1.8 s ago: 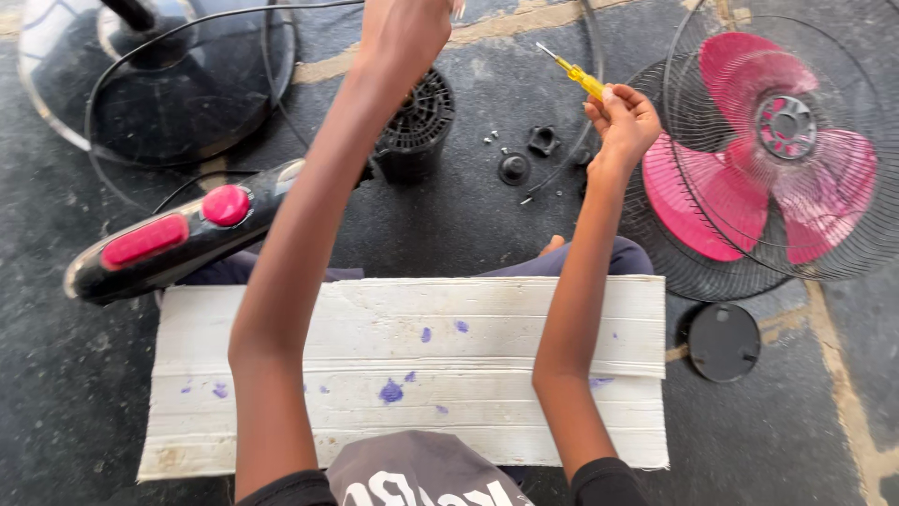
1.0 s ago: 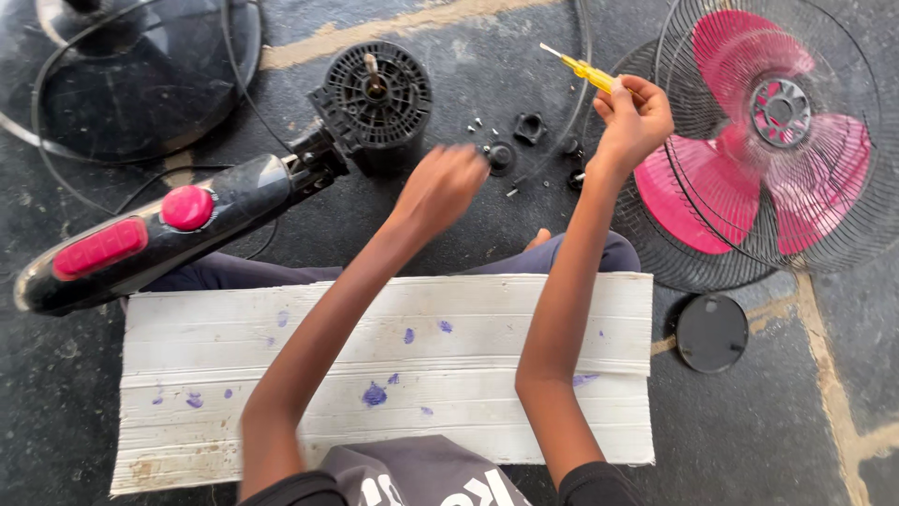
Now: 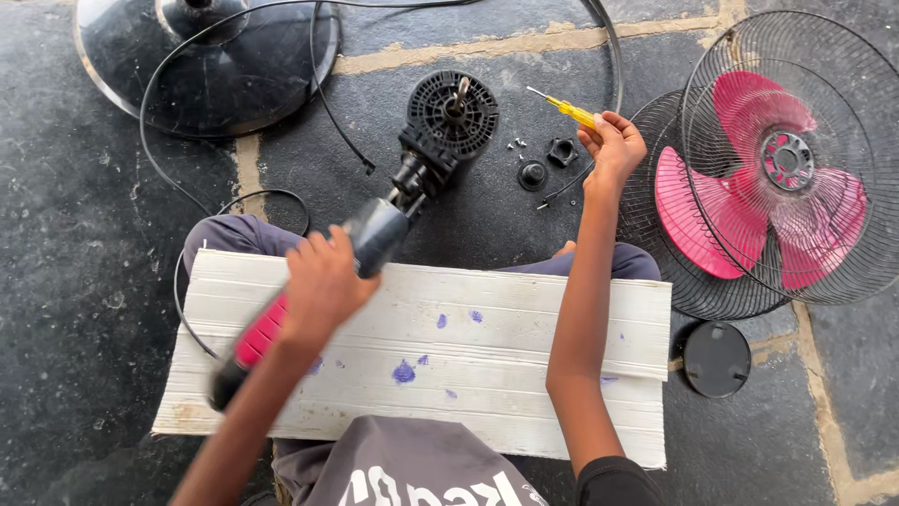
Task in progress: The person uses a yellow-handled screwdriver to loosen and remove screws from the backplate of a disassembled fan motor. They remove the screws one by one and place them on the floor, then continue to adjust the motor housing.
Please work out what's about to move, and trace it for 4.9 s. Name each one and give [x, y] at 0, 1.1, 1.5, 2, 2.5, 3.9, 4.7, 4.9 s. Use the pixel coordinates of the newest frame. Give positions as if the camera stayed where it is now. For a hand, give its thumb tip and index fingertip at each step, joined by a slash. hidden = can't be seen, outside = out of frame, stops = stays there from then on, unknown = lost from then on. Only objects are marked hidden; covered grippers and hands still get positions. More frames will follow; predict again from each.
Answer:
yellow-handled screwdriver: [572, 111] [548, 111] [552, 111] [587, 117] [580, 118] [573, 122] stops
black fan motor with pink-buttoned control column: [447, 126] [468, 134] [475, 136] [476, 132] stops
left hand: [376, 274]/[332, 231] [486, 192]/[440, 96] [498, 184]/[454, 94] [493, 182]/[456, 90] [499, 178]/[453, 97] [500, 183]/[446, 101] stops
right hand: [600, 113]/[605, 109] [572, 109]/[573, 106] [573, 109]/[574, 106] [632, 97]/[620, 94] [626, 93]/[615, 94] [618, 97]/[608, 98] [611, 96]/[603, 99] [608, 97]/[601, 100]

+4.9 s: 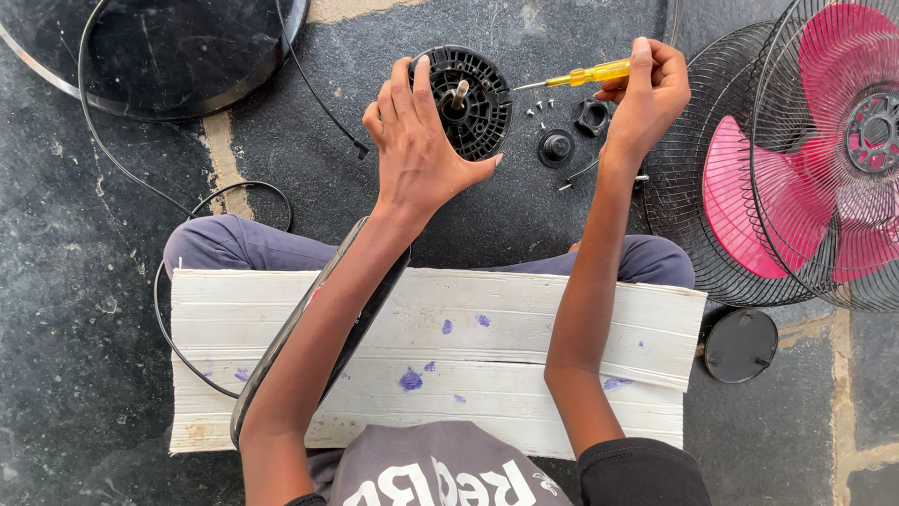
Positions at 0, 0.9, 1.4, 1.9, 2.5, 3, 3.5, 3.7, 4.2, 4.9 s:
yellow-handled screwdriver: [587, 76] [584, 78] [584, 81] [579, 81] [587, 75] [577, 73] [569, 68] [566, 68] [528, 54] [567, 61]
right hand: [647, 43]/[636, 43] [643, 37]/[635, 41] [638, 35]/[637, 47] [624, 37]/[630, 52] [617, 38]/[637, 41] [603, 35]/[620, 39] [594, 34]/[614, 38] [583, 34]/[607, 34] [540, 4]/[556, 12] [603, 8]/[600, 15]

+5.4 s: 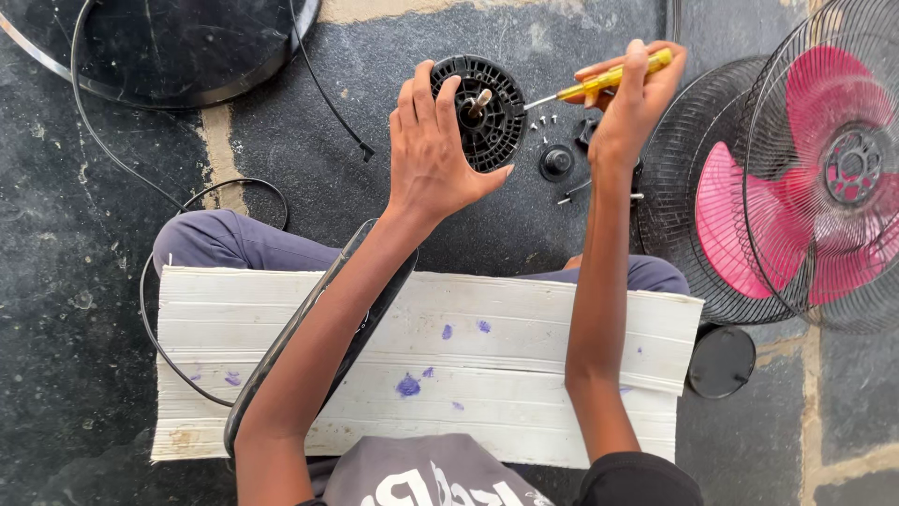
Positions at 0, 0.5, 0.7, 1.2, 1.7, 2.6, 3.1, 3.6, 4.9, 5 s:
yellow-handled screwdriver: [598, 83] [589, 81] [590, 65] [573, 69] [661, 83] [538, 124] [536, 148] [524, 142] [526, 153] [525, 152]
black fan motor with pink-buttoned control column: [476, 118] [477, 115] [477, 113] [481, 111] [467, 109] [458, 117] [460, 138] [460, 118] stops
left hand: [503, 163]/[451, 74] [505, 164]/[449, 72] [503, 164]/[449, 72] [506, 163]/[454, 70] [482, 151]/[445, 64] [473, 149]/[424, 68] [480, 192]/[388, 107] [461, 177]/[395, 125] [471, 184]/[402, 115] [472, 183]/[403, 117]
right hand: [641, 35]/[640, 37] [593, 47]/[603, 52] [628, 32]/[625, 31] [571, 57]/[589, 49] [732, 52]/[717, 43] [570, 91]/[549, 98] [528, 134]/[520, 126] [518, 126]/[513, 128] [520, 138]/[517, 129] [517, 138]/[515, 129]

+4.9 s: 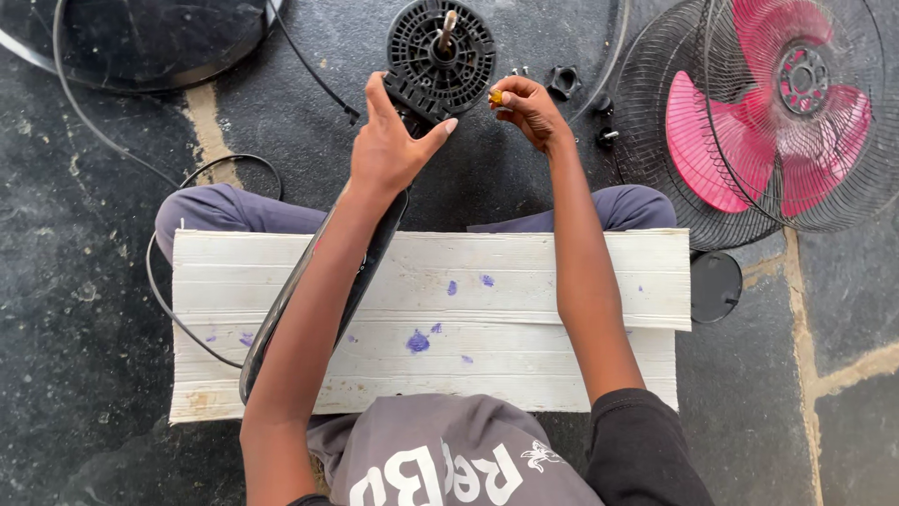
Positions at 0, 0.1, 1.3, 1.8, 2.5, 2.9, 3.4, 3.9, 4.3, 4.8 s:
yellow-handled screwdriver: [496, 97] [495, 96] [485, 88] [510, 132] [524, 108] [543, 76] [546, 58] [476, 54] [488, 39] [487, 74]
black fan motor with pink-buttoned control column: [438, 67] [438, 67] [443, 46] [488, 78] [443, 91] [434, 79] [441, 80] [432, 72] stops
left hand: [451, 126]/[382, 70] [452, 125]/[383, 72] [458, 120]/[375, 61] [483, 140]/[421, 88] [449, 153]/[384, 105] [445, 139]/[376, 96] [451, 138]/[390, 101] [448, 131]/[390, 89] [447, 121]/[392, 86] [456, 129]/[391, 84]
right hand: [489, 81]/[485, 78] [486, 81]/[484, 77] [479, 40]/[465, 51] [507, 96]/[485, 94] [523, 91]/[516, 92] [556, 66]/[553, 66] [506, 38]/[518, 60] [438, 77]/[470, 60] [435, 68]/[473, 53] [436, 71]/[472, 75]

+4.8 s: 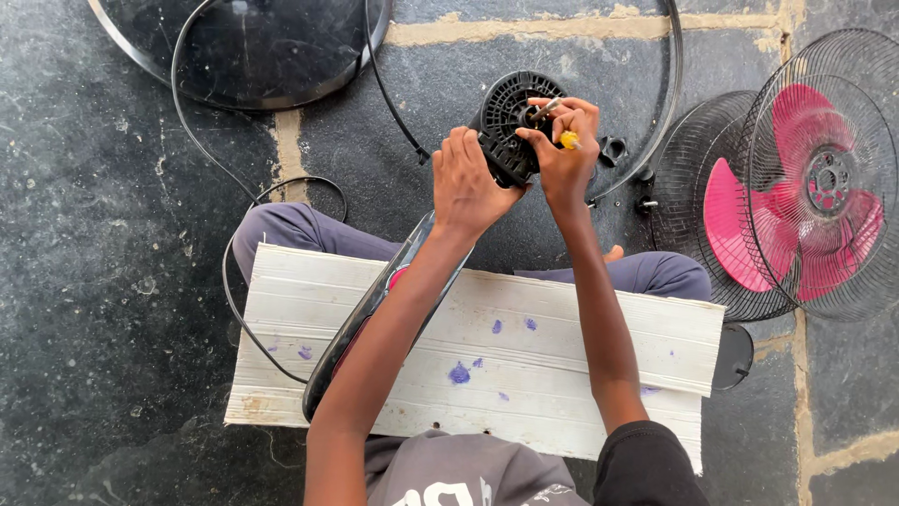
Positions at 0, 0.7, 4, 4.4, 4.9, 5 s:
yellow-handled screwdriver: [569, 139] [552, 141] hidden [574, 55] [582, 65] [590, 68]
black fan motor with pink-buttoned control column: [518, 124] [516, 121] [517, 105] [517, 91] [508, 83] [510, 86]
left hand: [528, 182]/[478, 133] [527, 189]/[477, 134] [567, 163]/[504, 171] [569, 149]/[498, 154] [482, 24]/[494, 38] [473, 32]/[485, 46]
right hand: [520, 128]/[555, 138] [520, 127]/[549, 136] [527, 103]/[545, 78] [529, 83]/[561, 61] [563, 59]/[575, 83] [567, 63]/[570, 88]

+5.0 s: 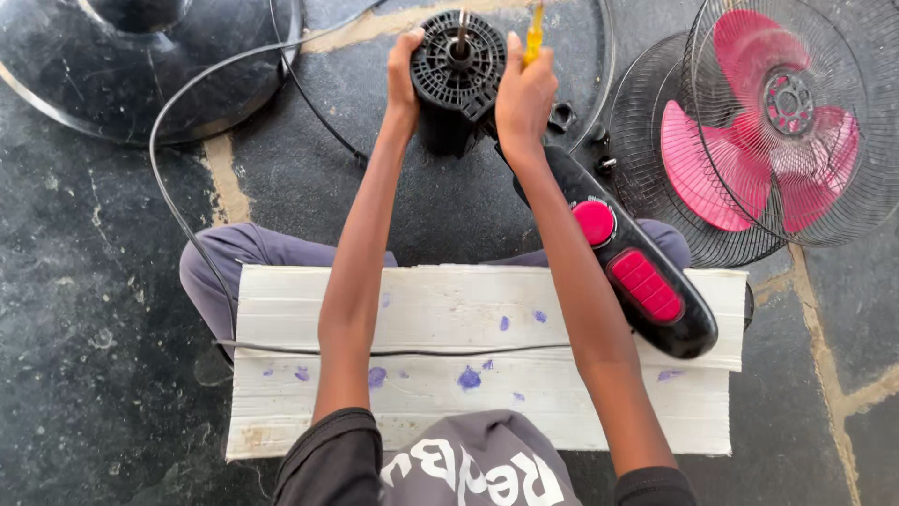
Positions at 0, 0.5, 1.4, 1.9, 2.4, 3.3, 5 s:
yellow-handled screwdriver: [534, 39] [436, 74] [359, 56] [453, 150] [433, 204] [432, 213] [429, 213]
black fan motor with pink-buttoned control column: [458, 76] [381, 152] [340, 141] [355, 143] [361, 154] [368, 163] [365, 181]
left hand: [407, 30]/[424, 41] [323, 147]/[341, 134] [289, 165]/[292, 130] [299, 152]/[300, 126] [302, 152]/[304, 130] [308, 155]/[319, 147] [317, 147]/[308, 160]
right hand: [508, 40]/[519, 64] [418, 81]/[437, 97] [345, 71]/[362, 58] [456, 169]/[457, 161] [445, 220]/[435, 231] [436, 226]/[437, 228] [429, 227]/[430, 224]

